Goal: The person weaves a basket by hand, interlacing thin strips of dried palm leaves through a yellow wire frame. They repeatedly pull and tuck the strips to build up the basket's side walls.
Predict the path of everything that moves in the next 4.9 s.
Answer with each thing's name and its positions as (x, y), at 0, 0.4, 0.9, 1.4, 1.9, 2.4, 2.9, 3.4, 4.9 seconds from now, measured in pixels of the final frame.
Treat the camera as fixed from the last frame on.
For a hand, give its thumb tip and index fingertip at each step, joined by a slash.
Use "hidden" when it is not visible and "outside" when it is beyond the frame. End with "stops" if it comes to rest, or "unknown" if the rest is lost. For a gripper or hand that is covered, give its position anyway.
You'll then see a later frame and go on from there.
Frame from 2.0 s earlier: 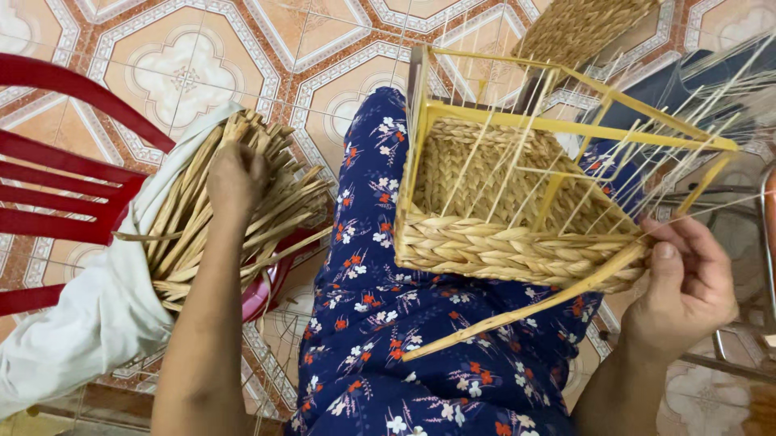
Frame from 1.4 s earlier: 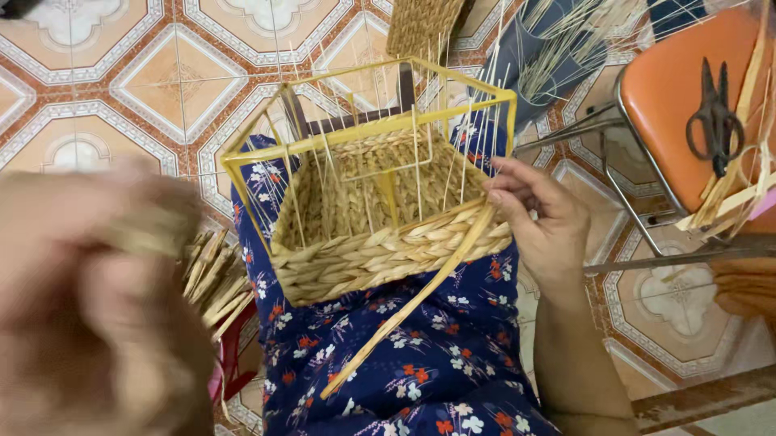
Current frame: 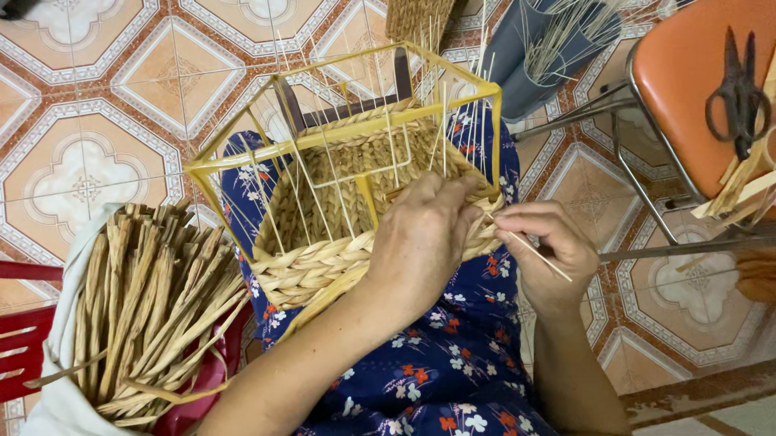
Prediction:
dried palm strip with blunt end: (321, 303) (334, 300) (414, 210) (345, 215) (316, 244) (284, 276) (237, 315) (354, 371) (465, 195)
long tapered dried palm strip: (212, 390) (234, 371) (163, 395) (167, 402) (380, 264) (329, 250) (279, 237) (366, 273) hidden
left hand: (475, 213)/(472, 190) (465, 226)/(467, 195) (426, 251)/(437, 218) (433, 221)/(434, 225) (454, 249)/(454, 235) (436, 273)/(432, 211) (418, 281)/(407, 242) (437, 228)/(434, 210) (416, 235)/(407, 239)
right hand: (494, 226)/(503, 220) (491, 208)/(491, 201) (495, 208)/(488, 186) (459, 208)/(457, 195) (462, 207)/(450, 196) (478, 195)/(473, 183) (438, 215)/(440, 201) (464, 202)/(457, 187) (433, 222)/(423, 216)

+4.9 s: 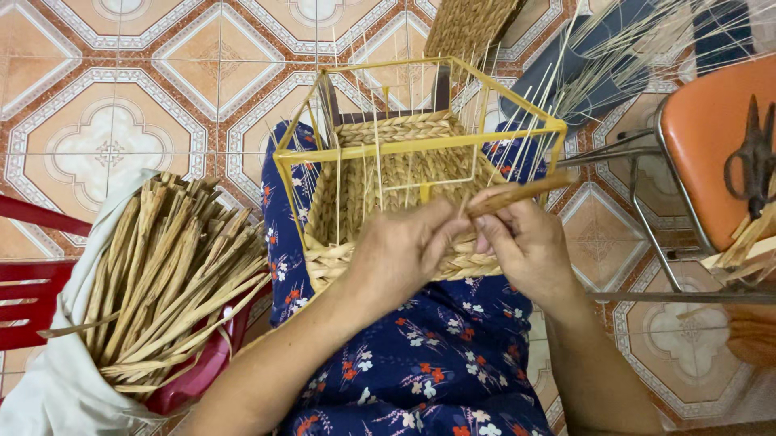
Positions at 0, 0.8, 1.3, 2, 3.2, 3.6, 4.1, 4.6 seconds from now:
woven basket with yellow wire frame: (410, 179) (413, 179) (410, 177) (418, 171) (420, 174) (422, 176) (425, 175) (438, 171)
dried palm strip with blunt end: (521, 194) (328, 251) (301, 242) (412, 299) (419, 294) stops
long tapered dried palm strip: hidden hidden (275, 211) (343, 261) (479, 175) (389, 193) (326, 216) (292, 248)
left hand: (465, 226)/(453, 229) (421, 267)/(434, 220) (406, 283)/(405, 251) (431, 205)/(422, 199) (349, 255)/(355, 243) (305, 273)/(307, 262) (234, 239)/(246, 237) (195, 259)/(278, 271)
right hand: (474, 218)/(465, 212) (471, 227)/(469, 204) (447, 218)/(451, 203) (451, 226)/(439, 209) (555, 215)/(580, 197) (560, 211)/(577, 196) (557, 214)/(563, 206) (562, 211)/(565, 207)

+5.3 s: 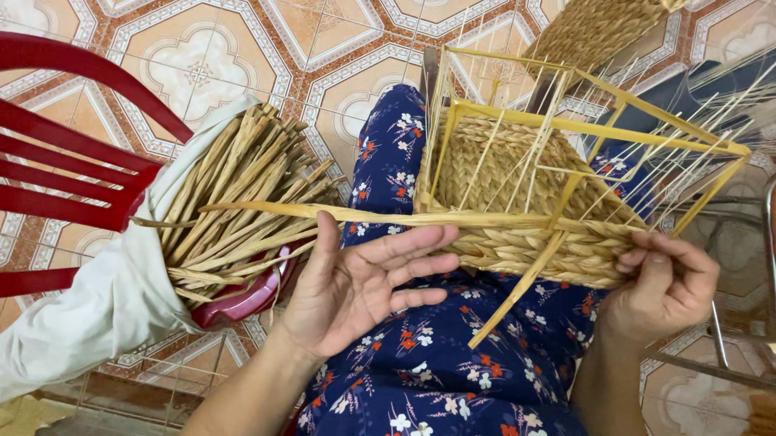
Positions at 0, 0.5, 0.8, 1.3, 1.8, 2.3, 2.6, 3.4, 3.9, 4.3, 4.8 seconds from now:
woven basket with yellow wire frame: (552, 182) (552, 182) (564, 186) (567, 186) (557, 185) (563, 183) (564, 183) (561, 182) (563, 182) (559, 180) (569, 181)
dried palm strip with blunt end: (519, 291) (519, 291) (519, 291) (527, 234) (515, 231) (504, 229) (498, 227) hidden hidden hidden (480, 259)
long tapered dried palm strip: (376, 218) (376, 218) (388, 220) (328, 222) (333, 208) (340, 230) (307, 253) (375, 179) (387, 281) (364, 247) (452, 221)
left hand: (318, 213)/(439, 232) (332, 217)/(447, 234) (494, 324)/(489, 235) (487, 252)/(511, 223) (529, 223)/(522, 206) (519, 265)/(544, 229) (473, 230)/(474, 216) (511, 244)/(491, 236) (500, 246)/(516, 222) (466, 277)/(461, 207) (460, 252)/(453, 207)
right hand: (663, 248)/(660, 248) (665, 251)/(659, 251) (661, 258)/(659, 253) (536, 252)/(544, 217) (552, 231)/(554, 216) (537, 222)/(534, 216) (535, 228)/(538, 219) (517, 225)/(519, 212) (519, 216)/(511, 204) (507, 221)/(499, 207) (517, 222)/(519, 208)

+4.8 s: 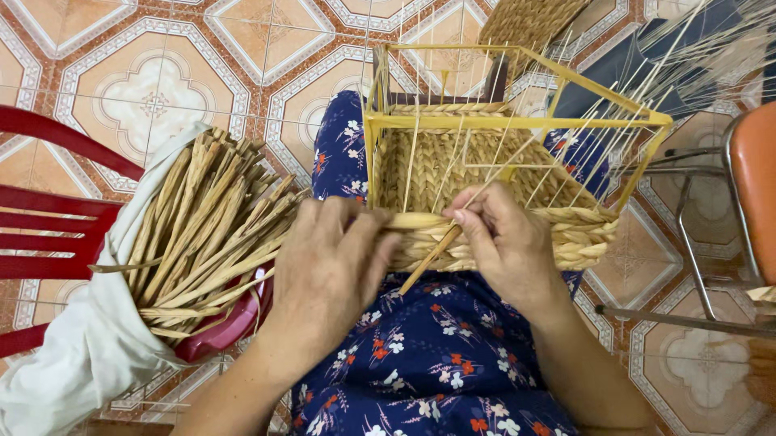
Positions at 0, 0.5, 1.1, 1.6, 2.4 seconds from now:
woven basket with yellow wire frame: (500, 167) (494, 170) (487, 168) (468, 169) (504, 168)
dried palm strip with blunt end: (430, 257) (413, 225) hidden hidden hidden
long tapered dried palm strip: (406, 220) (360, 253) (304, 292) (391, 282) (391, 282)
left hand: (404, 254)/(388, 211) (398, 224)/(420, 196) (422, 239)/(417, 207) (285, 185)/(284, 182) (226, 84)/(199, 52)
right hand: (463, 213)/(463, 199) (441, 221)/(435, 204) (449, 211)/(436, 199) (487, 217)/(491, 191) (498, 227)/(491, 205)

